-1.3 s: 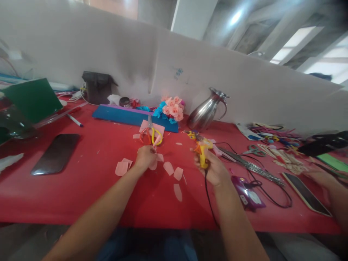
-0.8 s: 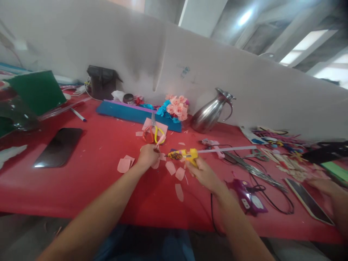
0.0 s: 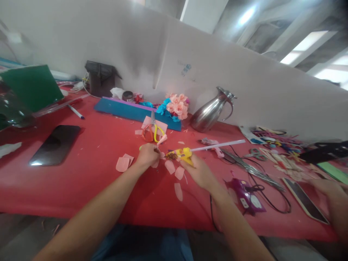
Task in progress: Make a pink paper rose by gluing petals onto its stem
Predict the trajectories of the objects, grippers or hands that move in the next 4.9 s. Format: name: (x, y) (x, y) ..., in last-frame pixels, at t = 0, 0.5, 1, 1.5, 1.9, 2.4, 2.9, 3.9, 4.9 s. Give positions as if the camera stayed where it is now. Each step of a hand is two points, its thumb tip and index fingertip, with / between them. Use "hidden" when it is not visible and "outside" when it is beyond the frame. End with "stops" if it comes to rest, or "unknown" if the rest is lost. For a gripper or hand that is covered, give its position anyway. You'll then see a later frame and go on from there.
yellow hot glue gun: (182, 154) (181, 151) (182, 153) (195, 151) (207, 157) stops
pink paper rose on stem: (163, 139) (163, 139) (163, 139) (163, 139) (157, 134) (162, 132) (172, 135) (182, 140) (184, 143)
pink paper petal: (163, 156) (163, 155) (163, 156) (162, 156) (168, 144) (170, 144) (177, 147) (173, 155) (179, 151)
left hand: (161, 155)/(160, 155) (164, 155)/(160, 155) (159, 155)/(160, 155) (160, 155)/(160, 155) (163, 143)/(164, 141) (166, 140)/(164, 140) (170, 143)/(167, 146) (176, 152)/(174, 146) (177, 152)/(175, 148)
right hand: (181, 160)/(181, 156) (179, 157)/(180, 151) (181, 159)/(182, 156) (192, 156)/(192, 158) (184, 152)/(183, 148) (175, 147)/(172, 144) (178, 147)/(177, 145) (179, 154)/(174, 153) (180, 151)/(180, 150)

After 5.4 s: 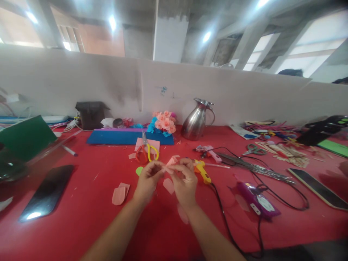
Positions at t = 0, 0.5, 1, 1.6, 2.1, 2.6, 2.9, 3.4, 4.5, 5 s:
pink paper rose on stem: (172, 161) (172, 161) (166, 158) (163, 156) (159, 155) (159, 155) (158, 156) stops
pink paper petal: (167, 169) (168, 168) (163, 165) (161, 164) (158, 160) stops
left hand: (166, 170)/(164, 167) (166, 169)/(165, 168) (163, 168)/(163, 167) (158, 164)/(158, 163) (161, 167)/(159, 161) (155, 164)/(155, 157) (157, 164)/(157, 161) (155, 162)/(156, 156) (154, 160)/(157, 165) (153, 160)/(154, 160)
right hand: (169, 168)/(168, 168) (171, 168)/(169, 168) (177, 165)/(176, 163) (160, 170)/(158, 169) (161, 169)/(159, 170) (160, 170)/(158, 169) (159, 171)/(157, 170) stops

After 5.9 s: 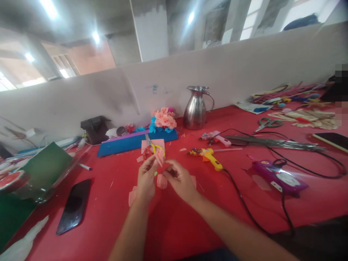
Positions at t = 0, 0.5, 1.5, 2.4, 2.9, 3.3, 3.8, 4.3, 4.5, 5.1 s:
pink paper rose on stem: (160, 156) (159, 156) (160, 155) (159, 155) (161, 157) (163, 157) (166, 160) (167, 159) (166, 158) (165, 161)
left hand: (159, 161)/(158, 154) (161, 164)/(156, 152) (163, 163)/(161, 162) (162, 162)/(163, 162) (164, 164)/(164, 162) (166, 165)/(166, 165) (166, 165)/(167, 163) (170, 168)/(171, 164) (171, 169)/(174, 167) (161, 165)/(163, 168)
right hand: (164, 172)/(163, 165) (165, 172)/(163, 165) (168, 171)/(163, 162) (166, 172)/(162, 166) (166, 172)/(162, 166) (165, 171)/(162, 168) (171, 168)/(169, 164) stops

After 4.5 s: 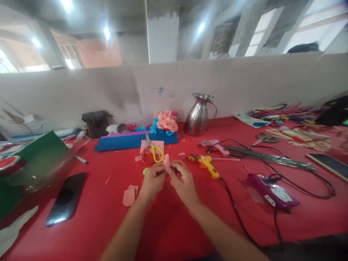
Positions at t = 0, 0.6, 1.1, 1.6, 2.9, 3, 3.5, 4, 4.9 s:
pink paper rose on stem: (166, 160) (165, 163) (163, 163) (164, 163) (162, 157) (164, 158) (167, 159) (174, 167) (178, 176)
left hand: (170, 171)/(173, 170) (161, 167)/(163, 169) (158, 165)/(160, 169) (161, 166)/(162, 165) (164, 164)/(164, 166) (166, 165)/(166, 165) (167, 166)/(168, 168) (171, 170)/(173, 171) (177, 177)/(180, 177)
right hand: (169, 168)/(167, 167) (168, 169)/(166, 169) (166, 170)/(165, 171) (168, 171)/(166, 171) (169, 169)/(167, 166) (169, 169)/(168, 164) (170, 167)/(168, 166) (181, 164)/(175, 164) (181, 174)/(177, 173)

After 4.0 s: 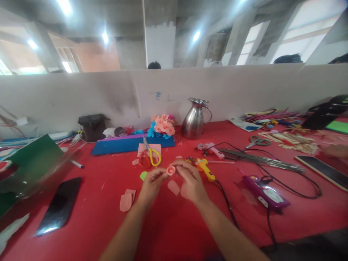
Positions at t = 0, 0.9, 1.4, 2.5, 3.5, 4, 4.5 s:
yellow hot glue gun: (203, 166) (203, 166) (203, 166) (203, 158) (183, 163) stops
pink paper rose on stem: (171, 170) (175, 179) (176, 179) (156, 159) stops
left hand: (168, 173)/(170, 174) (174, 180)/(177, 180) (174, 181)/(176, 184) (158, 166)/(157, 168) stops
right hand: (177, 167)/(172, 167) (178, 176)/(174, 175) (180, 169)/(177, 171) (203, 167)/(201, 164) (181, 170)/(180, 171) (179, 173)/(179, 168) (179, 172)/(180, 170)

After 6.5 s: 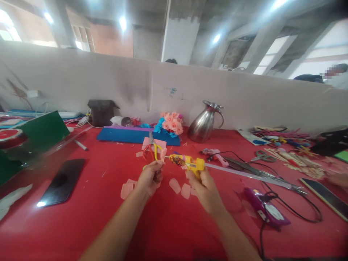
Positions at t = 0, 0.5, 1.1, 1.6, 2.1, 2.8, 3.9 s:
yellow hot glue gun: (192, 164) (190, 167) (190, 166) (206, 165) (204, 170) stops
pink paper rose on stem: (163, 154) (163, 154) (163, 155) (163, 154) (164, 154) (161, 153) (156, 150)
pink paper petal: (175, 186) (175, 186) (175, 186) (175, 186) (175, 186) (173, 186) (157, 181)
left hand: (163, 164)/(161, 164) (163, 163)/(161, 164) (164, 163)/(162, 163) (163, 162)/(161, 164) (163, 162)/(162, 165) (161, 161)/(159, 163) (156, 158)/(154, 160)
right hand: (189, 171)/(189, 171) (187, 173)/(187, 174) (188, 173)/(189, 175) (202, 166)/(203, 169) (195, 174)/(193, 174) (177, 183)/(177, 189) (161, 179)/(158, 182)

